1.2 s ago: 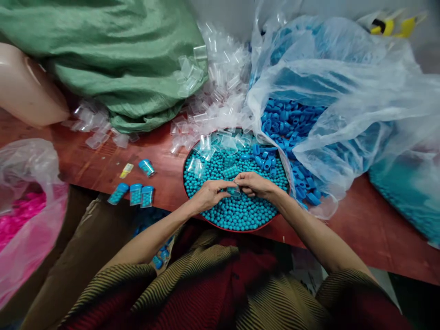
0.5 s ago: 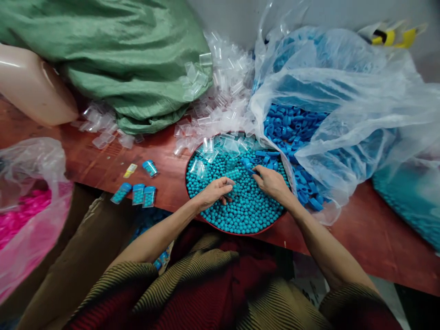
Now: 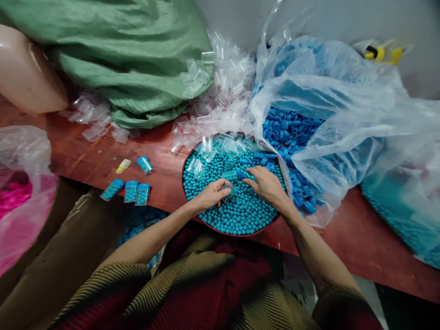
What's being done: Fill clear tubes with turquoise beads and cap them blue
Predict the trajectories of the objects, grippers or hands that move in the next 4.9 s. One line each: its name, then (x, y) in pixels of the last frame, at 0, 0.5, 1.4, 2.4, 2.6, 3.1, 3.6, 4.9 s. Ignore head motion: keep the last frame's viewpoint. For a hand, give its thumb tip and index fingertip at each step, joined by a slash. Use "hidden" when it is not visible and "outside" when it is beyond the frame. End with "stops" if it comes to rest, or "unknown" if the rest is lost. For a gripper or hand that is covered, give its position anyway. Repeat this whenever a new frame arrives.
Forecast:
clear tube of turquoise beads: (228, 187) (231, 188) (231, 193) (235, 197) (234, 198) (230, 195) (228, 200) (240, 188)
blue plastic cap: (241, 174) (234, 180) (232, 187) (231, 189) (232, 190) (232, 187) (230, 194) (245, 184)
blue plastic cap: hidden hidden hidden (243, 181) (242, 183) (245, 181) (246, 188) (258, 180)
left hand: (234, 191)/(233, 189) (233, 190)/(233, 182) (233, 193)/(236, 183) (235, 193)/(234, 184) (235, 195)/(234, 186) (232, 191)/(233, 182) (233, 206)/(237, 185) (250, 191)/(245, 188)
right hand: (246, 180)/(246, 174) (238, 183)/(230, 178) (237, 194)/(230, 188) (236, 187)/(233, 175) (236, 190)/(234, 183) (237, 187)/(235, 186) (235, 195)/(236, 196) (247, 181)/(250, 185)

